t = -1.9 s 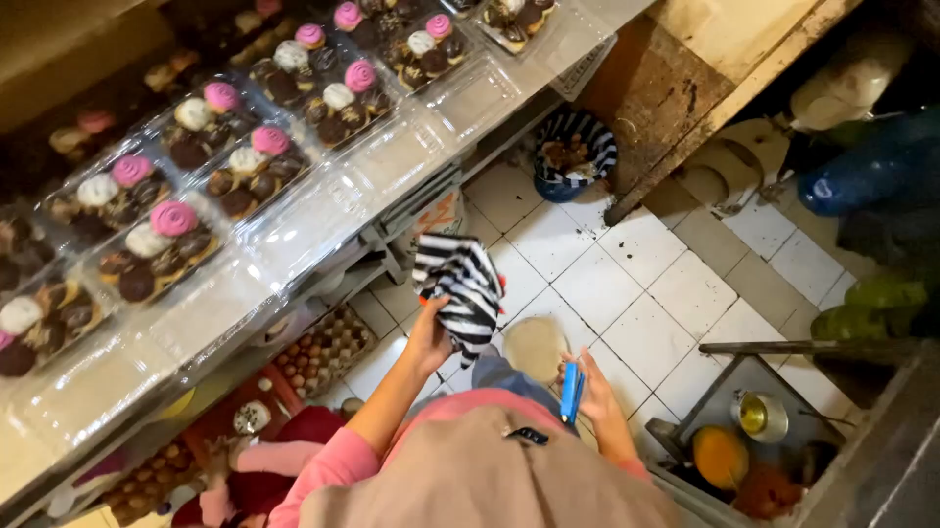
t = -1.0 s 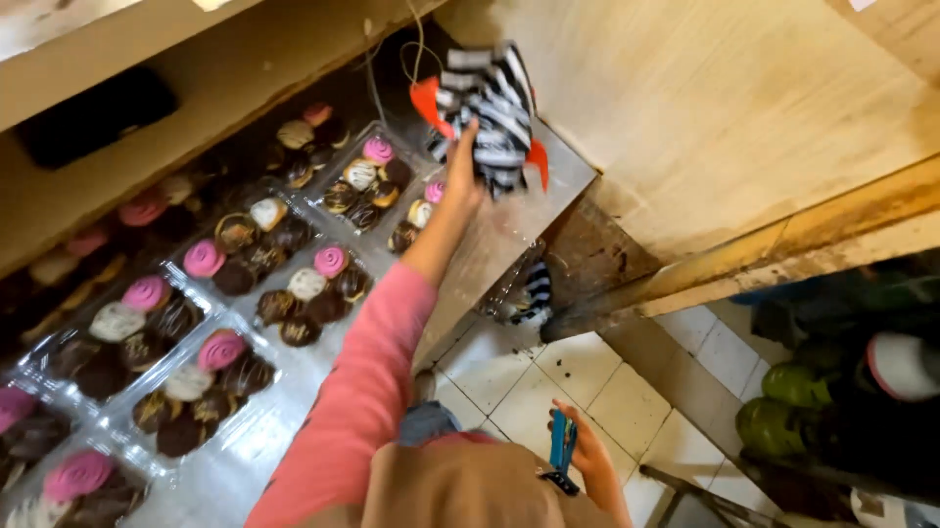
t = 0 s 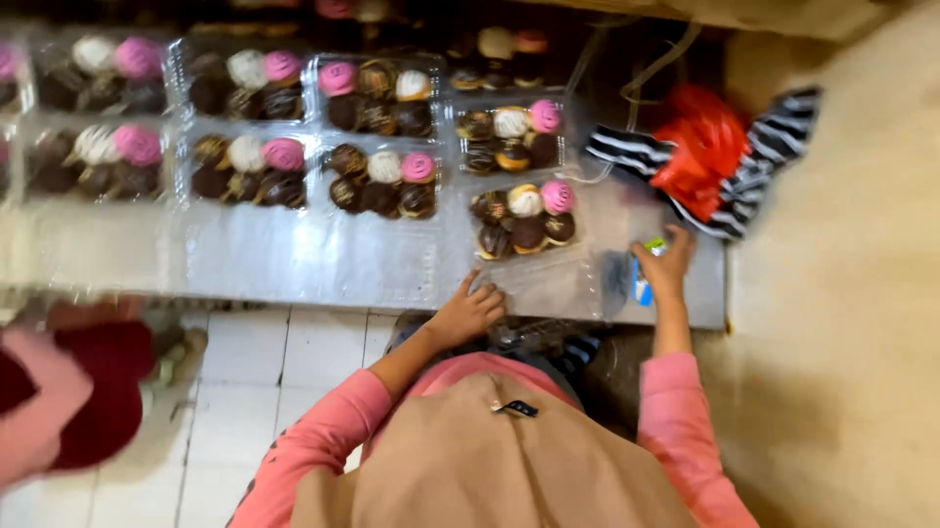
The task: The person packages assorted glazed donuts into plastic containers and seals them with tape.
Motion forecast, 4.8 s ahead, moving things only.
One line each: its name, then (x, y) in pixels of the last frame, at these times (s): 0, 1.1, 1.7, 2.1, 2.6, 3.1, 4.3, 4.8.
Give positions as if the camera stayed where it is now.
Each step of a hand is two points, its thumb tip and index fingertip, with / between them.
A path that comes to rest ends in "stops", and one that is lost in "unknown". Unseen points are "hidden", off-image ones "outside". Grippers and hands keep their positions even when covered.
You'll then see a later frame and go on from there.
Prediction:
blue stapler: (642, 279) (577, 321) (573, 325) (573, 327) (574, 325) (563, 268) hidden hidden
clear plastic box of six donuts: (523, 221) (541, 200) (537, 221) (534, 222) (497, 220) (496, 299) (494, 261) (498, 243)
left hand: (490, 314)/(497, 304) (518, 227)/(513, 236) (507, 242)/(487, 251) (497, 240)/(484, 238) (435, 220)/(447, 209) (463, 260)/(453, 244) (472, 287)/(456, 250) (479, 270)/(466, 235)
right hand: (636, 245)/(673, 225) (589, 295)/(569, 291) (585, 287)/(542, 305) (581, 285)/(552, 308) (576, 282)/(553, 304) (567, 212)/(543, 238) unknown

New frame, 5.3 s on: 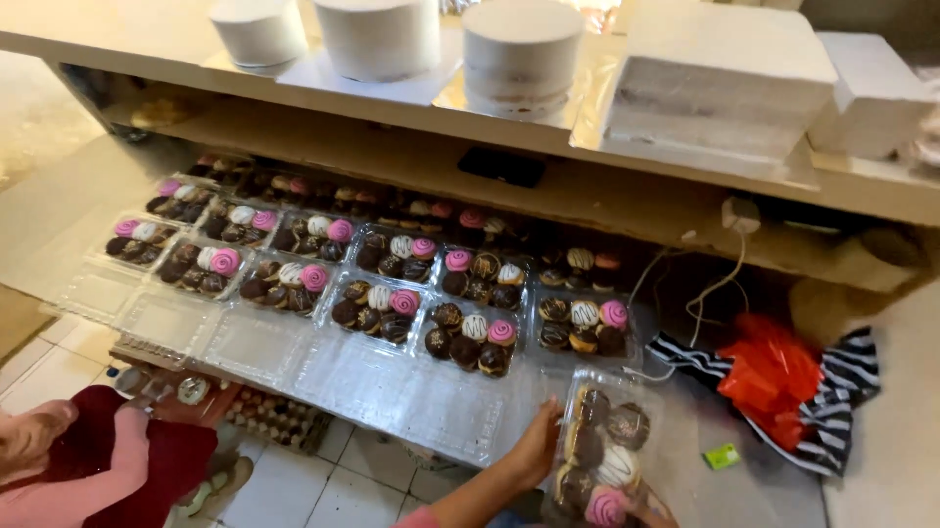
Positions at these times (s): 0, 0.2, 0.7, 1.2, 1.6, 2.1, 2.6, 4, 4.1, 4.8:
blue stapler: hidden outside outside outside outside outside outside (658, 457) (654, 465) (659, 482)
clear plastic box of six donuts: (604, 458) (648, 459) (675, 451) (685, 449) (683, 447) (683, 448) (689, 436) stops
clear plastic box of six donuts: (582, 326) (582, 326) (579, 313) (581, 306) (586, 321) (584, 322) (577, 316) (595, 388) (599, 392) (609, 443)
left hand: (557, 402)/(584, 427) (556, 430)/(560, 441) (572, 402)/(568, 398) (593, 374)/(569, 357) (550, 355)/(555, 344) (587, 363)/(578, 350) (581, 335)/(574, 344) (567, 405)/(566, 372) (570, 410)/(568, 376) (579, 451)/(583, 416)

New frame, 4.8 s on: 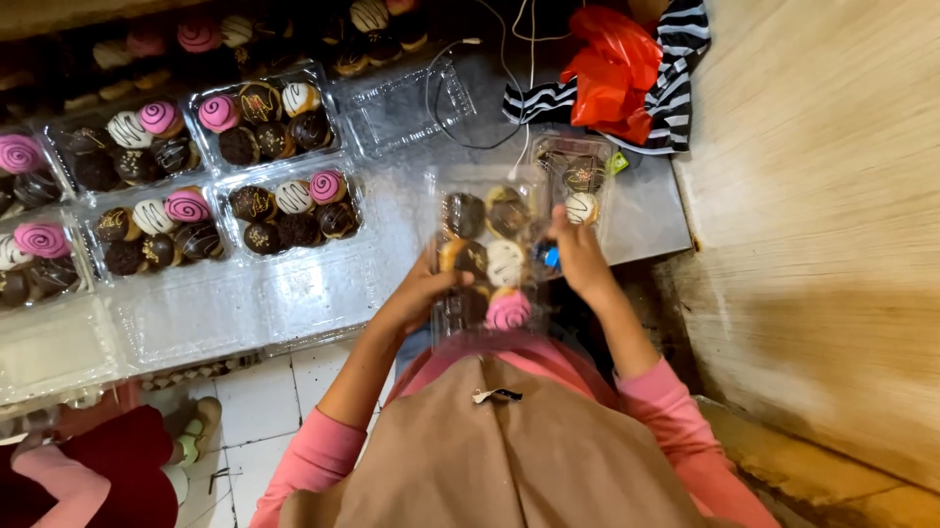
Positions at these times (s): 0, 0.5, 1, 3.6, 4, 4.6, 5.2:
blue stapler: (551, 257) (561, 226) (568, 229) (345, 304) (203, 364) (316, 284) (360, 240)
small green staple box: (617, 163) (617, 163) (617, 163) hidden hidden (387, 210) (414, 211)
clear plastic box of six donuts: (488, 260) (490, 276) (456, 239) (432, 233) stops
left hand: (467, 277)/(461, 235) (472, 293)/(471, 245) (439, 244)/(404, 225) (265, 294)/(300, 277) (115, 346)/(148, 321) (342, 251)/(341, 240) (385, 223)/(382, 206)
right hand: (564, 213)/(549, 241) (575, 176)/(565, 219) (594, 169)/(556, 199) unknown

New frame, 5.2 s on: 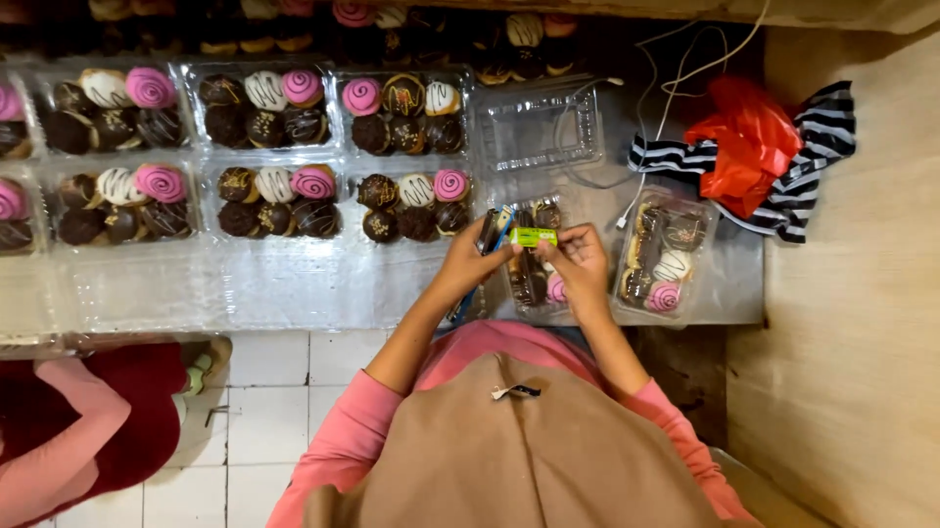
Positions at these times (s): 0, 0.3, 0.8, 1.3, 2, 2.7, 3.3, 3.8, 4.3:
blue stapler: (485, 257) (510, 241) (511, 246) (500, 248) (502, 244) (500, 244) (498, 236) (502, 244) (511, 247)
small green staple box: (535, 236) (549, 232) (564, 233) (560, 229) (547, 233) (537, 232) (551, 228) stops
right hand: (547, 245)/(559, 237) (552, 264)/(554, 237) (546, 259)/(544, 235) (542, 255)/(539, 235) (536, 248)/(537, 239) (533, 250)/(532, 236) (552, 234)/(546, 222) (547, 245)/(541, 227) (544, 235)/(544, 223)

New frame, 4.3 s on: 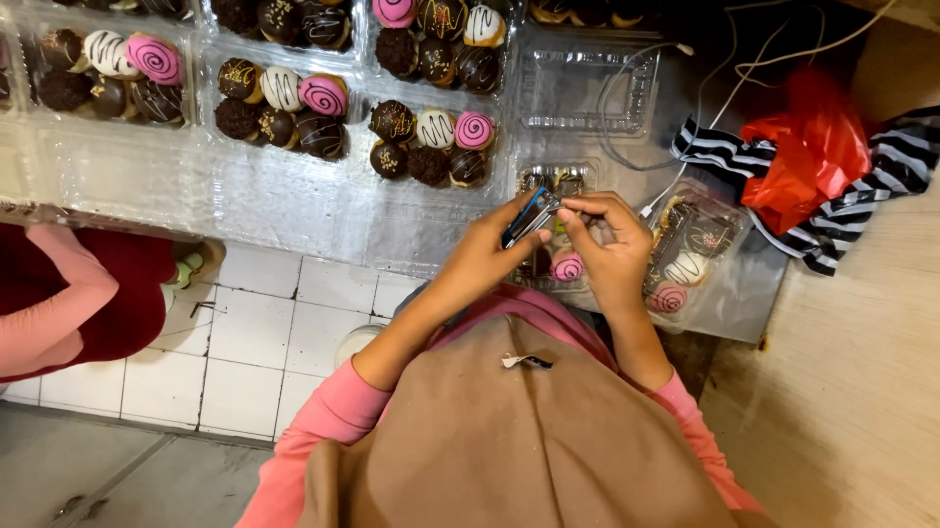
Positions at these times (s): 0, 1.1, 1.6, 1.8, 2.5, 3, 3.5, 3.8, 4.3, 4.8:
blue stapler: (526, 220) (516, 225) (491, 213) (507, 215) (533, 236) (554, 237) (548, 235) (547, 230) (559, 237) (659, 223)
small green staple box: (560, 227) (560, 227) (560, 227) (560, 227) (560, 227) (560, 227) (560, 227) (560, 227) (576, 222) (585, 220)
left hand: (547, 235)/(536, 188) (542, 229)/(532, 189) (479, 175)/(466, 160) (497, 198)/(493, 179) (555, 263)/(537, 213) (538, 236)/(526, 218) (528, 229)/(527, 206) (545, 266)/(549, 193) (572, 256)/(579, 212) (550, 238)/(585, 216)
right hand: (564, 215)/(568, 203) (554, 214)/(560, 200) (516, 257)/(534, 235) (522, 241)/(542, 226) (543, 260)/(554, 227) (569, 254)/(581, 225) (569, 267)/(586, 240) (556, 257)/(573, 226) (563, 256)/(577, 206) (649, 219)/(670, 203)

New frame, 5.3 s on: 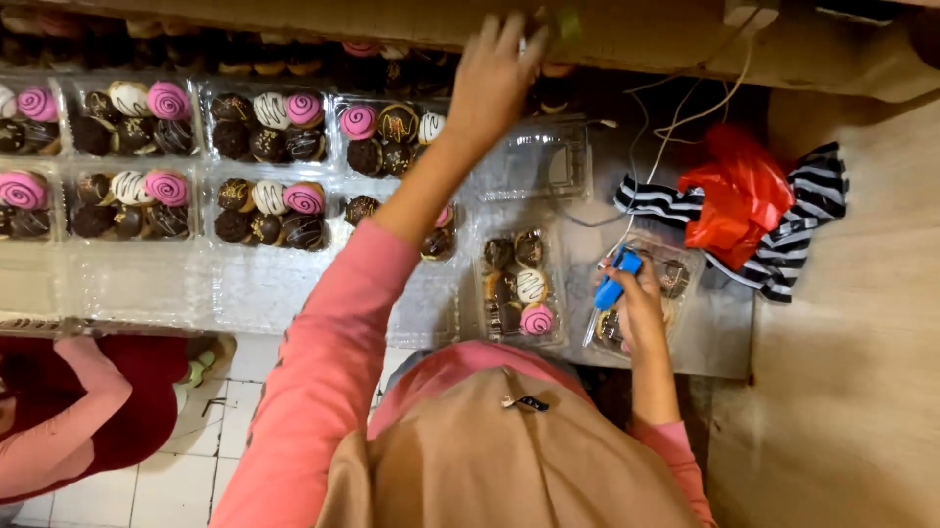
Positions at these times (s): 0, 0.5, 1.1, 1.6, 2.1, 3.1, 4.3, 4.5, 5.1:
blue stapler: (617, 279) (577, 293) (592, 336) (571, 343) (593, 361) (545, 294) (680, 339) (682, 343) (622, 346)
clear plastic box of six donuts: (643, 304) (643, 304) (643, 304) (643, 304) (643, 304) (643, 304) (640, 301) (647, 311) (562, 261)
clear plastic box of six donuts: (519, 286) (521, 279) (516, 280) (467, 395) (521, 385) (566, 374) (528, 258) (535, 263) hidden
left hand: (524, 69)/(544, 34) (495, 293)/(474, 263) (473, 309)/(482, 257) (412, 349)/(471, 330) (478, 332)/(524, 314) (535, 311)/(548, 287) (505, 302)/(485, 276) (520, 323)/(506, 286) (507, 266)/(495, 227)
right hand: (612, 269)/(620, 256) (560, 287)/(571, 282) (594, 312)/(589, 308) (577, 301)/(560, 334) (561, 327)/(615, 352) (528, 270)/(557, 282) (671, 312)/(681, 306) (680, 319)/(690, 307) (633, 319)/(625, 306)

